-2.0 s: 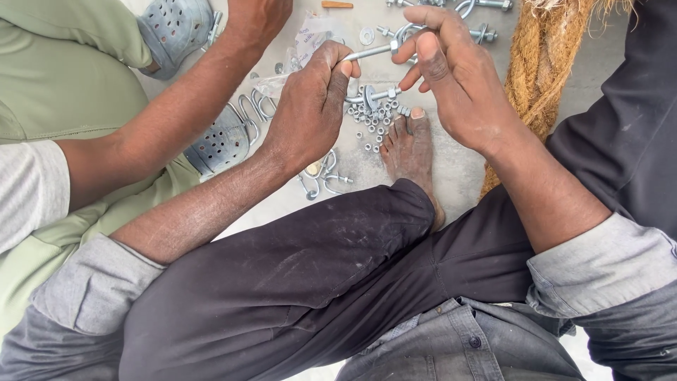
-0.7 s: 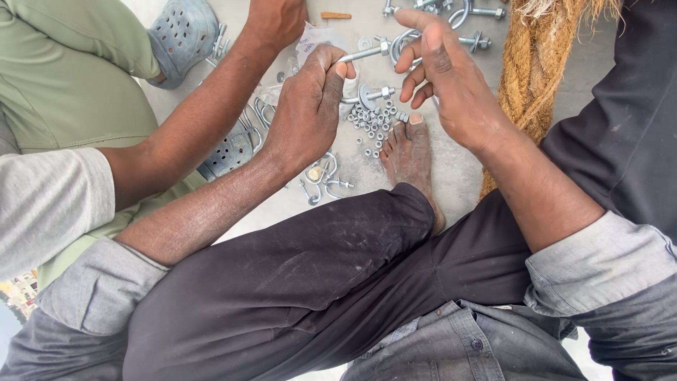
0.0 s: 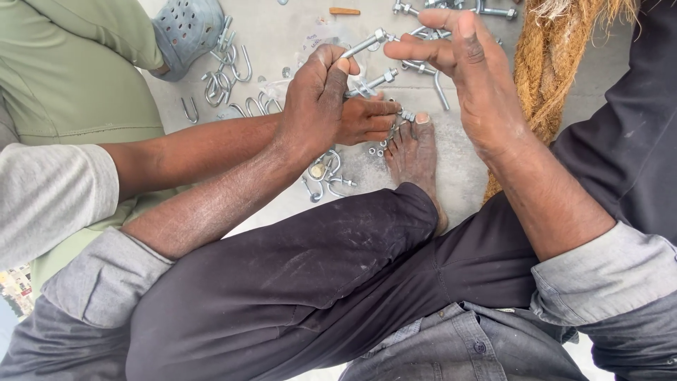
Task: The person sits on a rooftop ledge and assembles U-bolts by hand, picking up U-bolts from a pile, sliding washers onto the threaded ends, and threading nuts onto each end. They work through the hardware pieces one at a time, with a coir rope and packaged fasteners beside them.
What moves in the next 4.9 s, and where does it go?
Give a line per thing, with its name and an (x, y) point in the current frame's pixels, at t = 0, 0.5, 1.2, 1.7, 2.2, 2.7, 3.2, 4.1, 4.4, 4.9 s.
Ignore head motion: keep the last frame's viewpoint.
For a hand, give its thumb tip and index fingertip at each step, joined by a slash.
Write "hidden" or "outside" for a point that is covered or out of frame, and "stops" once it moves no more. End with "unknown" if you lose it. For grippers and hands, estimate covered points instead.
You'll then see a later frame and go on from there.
steel U-bolt: hidden hidden hidden hidden hidden (280, 145) (315, 155) (369, 27) (370, 20) (378, 21)
flat steel washer: hidden hidden hidden hidden hidden hidden hidden (384, 34) (382, 43) (392, 46)
left hand: (341, 64)/(350, 75) (342, 65)/(354, 80) (342, 77)/(350, 83) (278, 143)/(272, 136) (286, 136)/(272, 118) (271, 144)/(268, 138) (303, 162)/(300, 161) (372, 79)/(379, 31) (386, 65)/(384, 29) (382, 69)/(391, 25)
right hand: (469, 38)/(417, 22) (495, 28)/(419, 18) (397, 61)/(403, 69) (432, 53)/(445, 59) (357, 87)/(365, 80) (343, 68)/(359, 58) (335, 78)/(347, 65) (394, 39)/(385, 29) (397, 40)/(381, 32) (407, 47)/(385, 32)

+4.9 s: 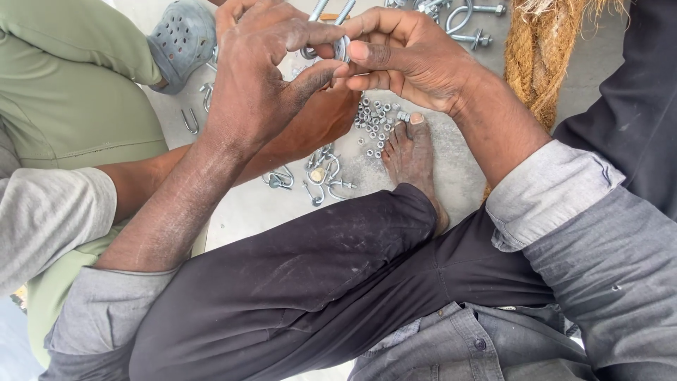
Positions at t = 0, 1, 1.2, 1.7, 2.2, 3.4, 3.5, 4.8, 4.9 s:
steel U-bolt: (325, 26) (305, 61) (293, 54) (321, 66) (328, 69) (308, 77) (310, 77) (320, 82) (322, 80)
flat steel washer: (344, 49) (355, 32) (356, 31) (344, 31) (342, 35) (305, 65) (306, 66) hidden hidden
steel hex nut: hidden hidden hidden hidden hidden hidden (358, 20) (350, 58) (353, 57)
left hand: (336, 72)/(338, 29) (322, 106)/(312, 89) (317, 89)/(301, 61) (308, 53)/(319, 41) (318, 53)/(319, 48) (297, 45)/(315, 50) (297, 51)/(316, 44) (312, 51)/(322, 42) (320, 51)/(324, 47)
right hand: (357, 49)/(340, 35) (364, 34)/(359, 22) (366, 34)/(359, 19) (351, 48)/(352, 12) (351, 51)/(345, 19) (366, 40)/(370, 27) (359, 33)/(363, 18) (345, 57)/(353, 61) (354, 45)/(361, 74)

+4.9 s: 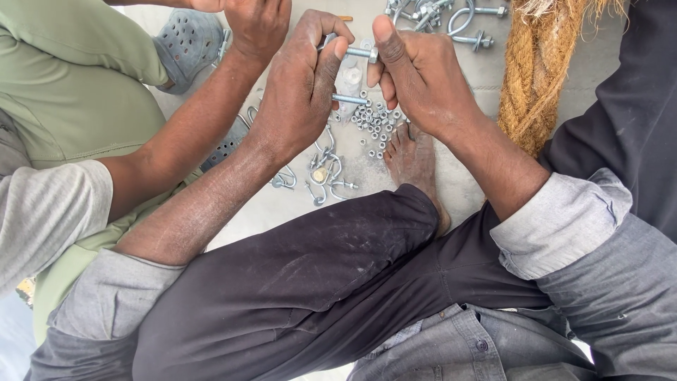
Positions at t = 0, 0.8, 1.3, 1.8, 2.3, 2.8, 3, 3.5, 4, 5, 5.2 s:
steel U-bolt: (342, 74) (321, 59) (322, 51) (318, 51) (321, 62) (328, 64) (330, 66) (325, 65) (322, 65) stops
steel hex nut: (373, 54) (344, 31) (342, 22) (333, 20) (339, 35) (349, 38) (351, 40) (342, 40) (339, 42) (332, 42) (331, 40)
left hand: (342, 45)/(345, 42) (309, 25)/(316, 25) (311, 26)/(317, 25) (308, 28)/(316, 28) (310, 34)/(320, 37) (319, 34)/(322, 32) (323, 36)/(325, 34) (318, 35)/(321, 36) (318, 42)/(318, 41) (306, 38)/(313, 43) (306, 40)/(316, 44)
right hand: (376, 40)/(379, 72) (385, 40)/(362, 10) (411, 33)/(352, 25) (421, 33)/(349, 33) (386, 40)/(358, 0) (348, 63)/(359, 49) (351, 60)/(361, 47) (396, 109)/(391, 97) (376, 90)/(385, 77) (345, 92)/(347, 72) (344, 93)/(351, 73)

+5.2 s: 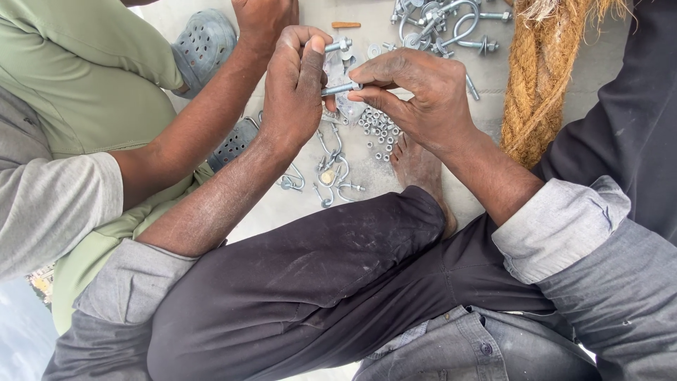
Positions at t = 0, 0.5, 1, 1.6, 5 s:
left hand: (318, 44)/(328, 48) (331, 41)/(331, 37) (323, 37)/(325, 39) (318, 38)/(324, 38) (290, 147)/(284, 148)
right hand: (353, 97)/(360, 77) (360, 76)/(373, 106) (356, 90)/(366, 102) (362, 104)/(363, 108) unknown

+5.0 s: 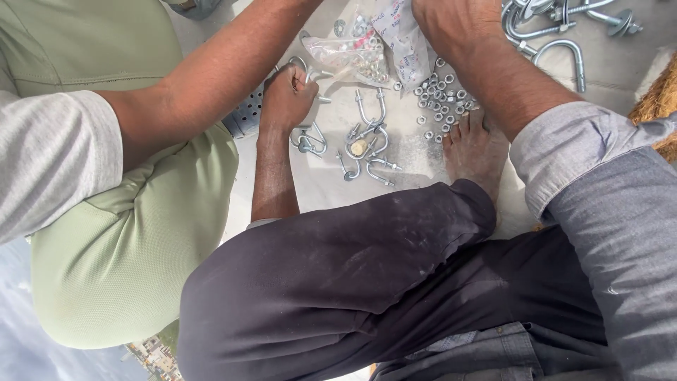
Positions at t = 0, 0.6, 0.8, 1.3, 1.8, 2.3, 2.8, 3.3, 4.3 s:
steel U-bolt: (303, 80) (369, 97) (389, 95) (415, 43) (424, 50) (452, 74) (469, 108) (457, 96) (455, 56)
flat steel washer: hidden hidden (435, 38) (457, 54) (484, 46) (489, 44) (497, 80) (480, 82) (429, 32)
left hand: (304, 75)/(294, 75) (361, 110)/(338, 115) (364, 101)/(355, 98) (384, 24)/(406, 20) (407, 23)/(428, 17) (440, 56)/(449, 49) (472, 94)/(479, 94) (479, 91)/(492, 71) (428, 42)/(425, 27)

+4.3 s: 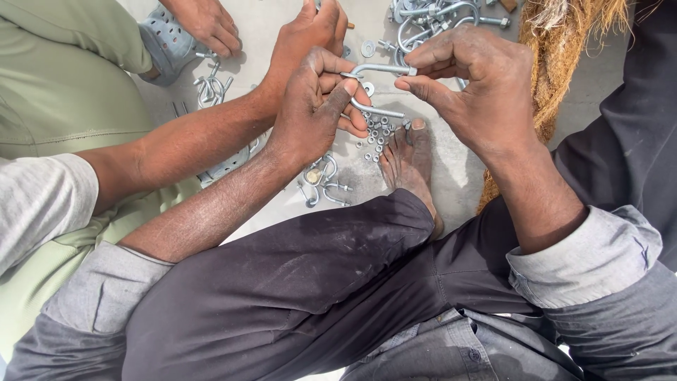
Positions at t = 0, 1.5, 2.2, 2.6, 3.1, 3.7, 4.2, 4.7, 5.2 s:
steel U-bolt: (374, 89) (377, 88) (373, 87) (367, 85) (359, 96) (356, 95) (350, 84) (353, 84) (351, 76)
flat steel washer: (351, 75) (356, 73) (351, 71) (347, 67) (343, 76) (338, 72) (330, 70) (331, 69) (329, 63)
steel hex nut: (413, 71) (413, 80) (409, 74) (402, 74) (393, 84) (385, 82) (378, 69) (378, 67) (375, 57)
left hand: (351, 82)/(349, 72) (356, 82)/(354, 73) (352, 81)/(348, 72) (348, 73)/(343, 62) (342, 84)/(338, 75) (339, 82)/(335, 71) (334, 79)/(330, 68) (334, 78)/(330, 68) (331, 73)/(325, 63)
right hand: (404, 80)/(416, 66) (427, 56)/(418, 108) (415, 75)/(410, 90) (401, 70)/(405, 80) (403, 78)/(403, 91) (445, 48)/(387, 73) (408, 64)/(393, 66) (437, 46)/(389, 76) (382, 129)/(394, 115)

